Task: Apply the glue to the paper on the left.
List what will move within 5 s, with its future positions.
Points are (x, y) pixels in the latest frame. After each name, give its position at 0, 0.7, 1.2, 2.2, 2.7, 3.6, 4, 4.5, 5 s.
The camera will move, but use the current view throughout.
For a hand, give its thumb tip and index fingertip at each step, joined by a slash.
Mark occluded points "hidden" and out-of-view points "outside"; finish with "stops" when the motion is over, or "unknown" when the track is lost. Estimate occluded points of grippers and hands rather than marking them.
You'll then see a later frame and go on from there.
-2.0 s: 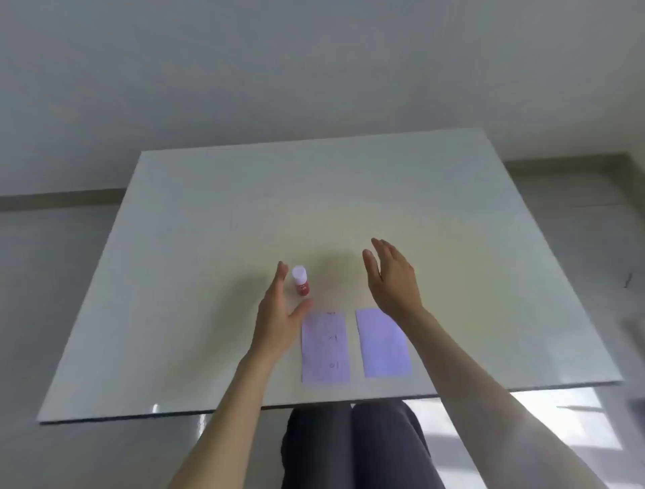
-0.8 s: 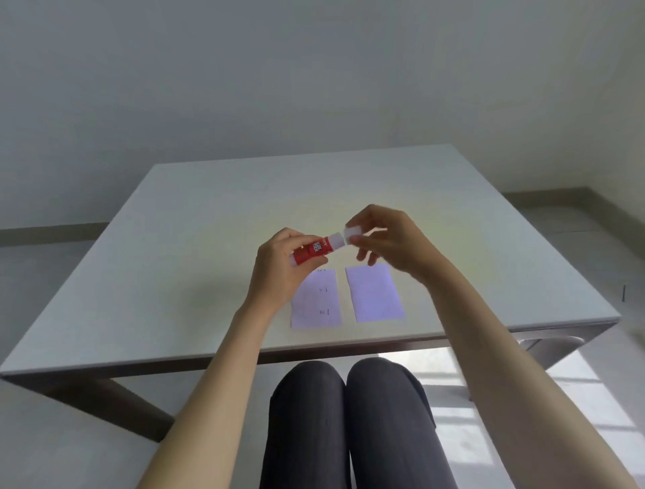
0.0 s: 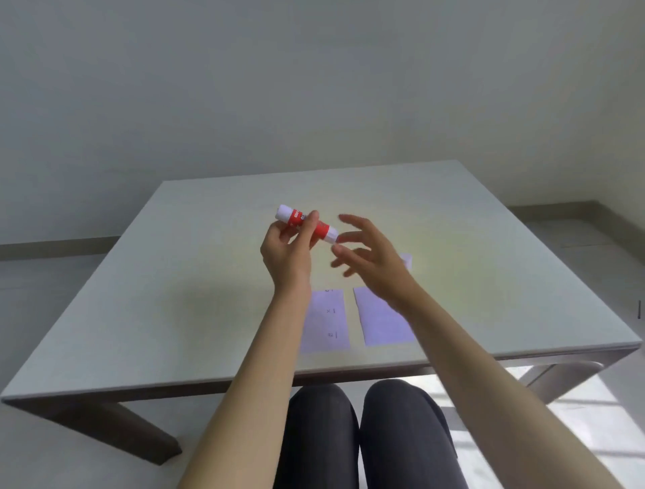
red and white glue stick: (307, 224) (338, 227) (328, 235) (367, 261) (333, 280) (326, 331) (342, 320) (355, 333) (342, 326)
left hand: (316, 214)/(308, 222) (347, 218)/(344, 218) (336, 229)/(333, 224) (301, 304)/(295, 271) (315, 330)/(311, 285) (319, 343)/(311, 286) stops
right hand: (334, 246)/(339, 222) (358, 235)/(347, 248) (349, 241)/(343, 264) (373, 247)/(379, 255) (332, 278)/(329, 277) (316, 334)/(313, 325) (336, 322)/(331, 315) (348, 332)/(343, 331) (337, 325)/(332, 323)

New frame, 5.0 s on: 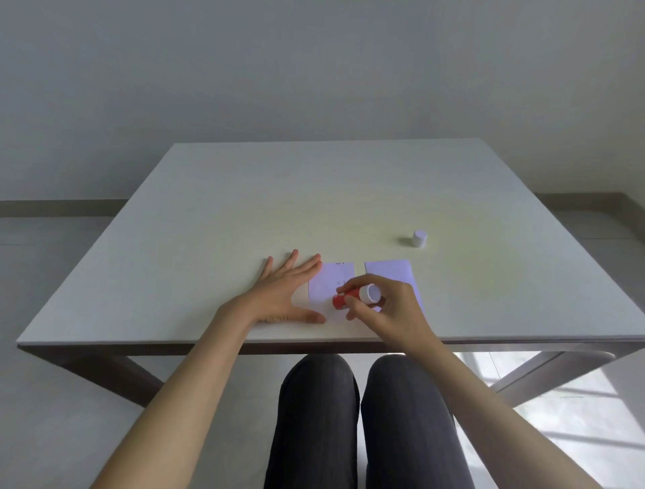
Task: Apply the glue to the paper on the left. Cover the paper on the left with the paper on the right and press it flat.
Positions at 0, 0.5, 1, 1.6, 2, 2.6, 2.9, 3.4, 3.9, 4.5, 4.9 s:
red and white glue stick: (354, 297) (332, 301) (364, 249) (332, 258) (290, 212) (292, 220) stops
purple paper with pen marks: (332, 291) (332, 291) (332, 291) (332, 291) (332, 291) (333, 295) (330, 308) (383, 255) (396, 273) (396, 282) (395, 285)
left hand: (326, 317)/(321, 258) (325, 315)/(321, 258) (325, 310)/(316, 244) (337, 247)/(340, 253) (293, 209)/(291, 222) (306, 223)/(262, 198) (277, 248)/(267, 237) (361, 267)/(365, 272) (372, 277)/(375, 287) (372, 284)/(374, 293) (370, 287)/(368, 296)
right hand: (348, 297)/(343, 294) (324, 301)/(322, 296) (376, 250)/(373, 245) (352, 275)/(338, 276) (356, 299)/(345, 295) (312, 356)/(334, 316) (332, 334)/(344, 339) (404, 266)/(402, 268) (427, 285)/(429, 294) (423, 298)/(427, 303) (426, 302)/(428, 308)

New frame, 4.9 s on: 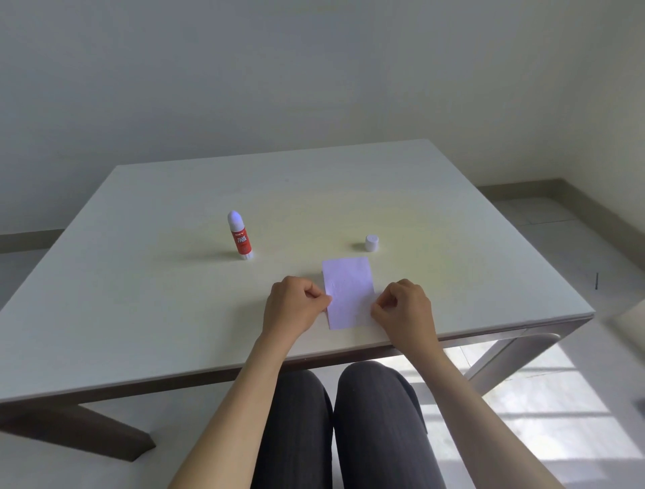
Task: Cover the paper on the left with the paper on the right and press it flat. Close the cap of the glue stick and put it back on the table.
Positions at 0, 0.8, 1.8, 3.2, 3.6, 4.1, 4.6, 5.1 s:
red and white glue stick: (240, 236) (240, 236) (240, 236) (240, 236) (240, 236) (240, 236) (291, 238) (304, 241)
purple paper with pen marks: (350, 292) (311, 295) stops
left hand: (325, 297)/(324, 306) (295, 302)/(294, 266) (300, 314)/(297, 269) (301, 315)/(295, 268) (300, 314)/(294, 269) (244, 231)/(214, 216) (290, 226)/(293, 219) (304, 224)/(308, 219)
right hand: (382, 306)/(384, 312) (335, 307)/(321, 278) (276, 333)/(291, 278) (304, 303)/(312, 263) (309, 309)/(315, 266) (318, 292)/(337, 244) (320, 276)/(332, 258) (315, 272)/(323, 267)

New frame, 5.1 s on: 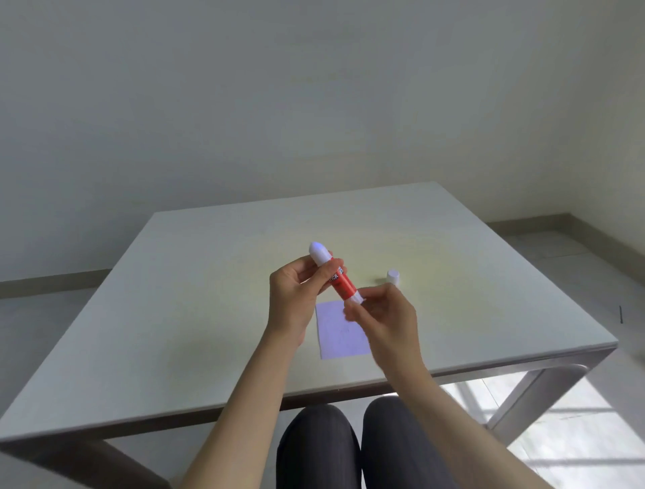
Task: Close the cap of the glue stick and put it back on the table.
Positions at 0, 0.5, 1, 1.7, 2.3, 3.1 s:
red and white glue stick: (338, 275) (332, 275) (328, 282) (298, 283) (319, 293) (319, 302)
white glue stick cap: (392, 277) (392, 277) (392, 277) (370, 272) (344, 267) (331, 290)
left hand: (338, 261)/(342, 256) (338, 259)/(335, 258) (333, 262)/(329, 261) (304, 290)/(303, 279) (324, 297)/(326, 288) (330, 308)/(311, 296)
right hand: (347, 303)/(354, 299) (343, 295)/(339, 302) (343, 296)/(333, 306) (384, 280)/(383, 250) (345, 267)/(343, 256) (321, 274)/(360, 295)

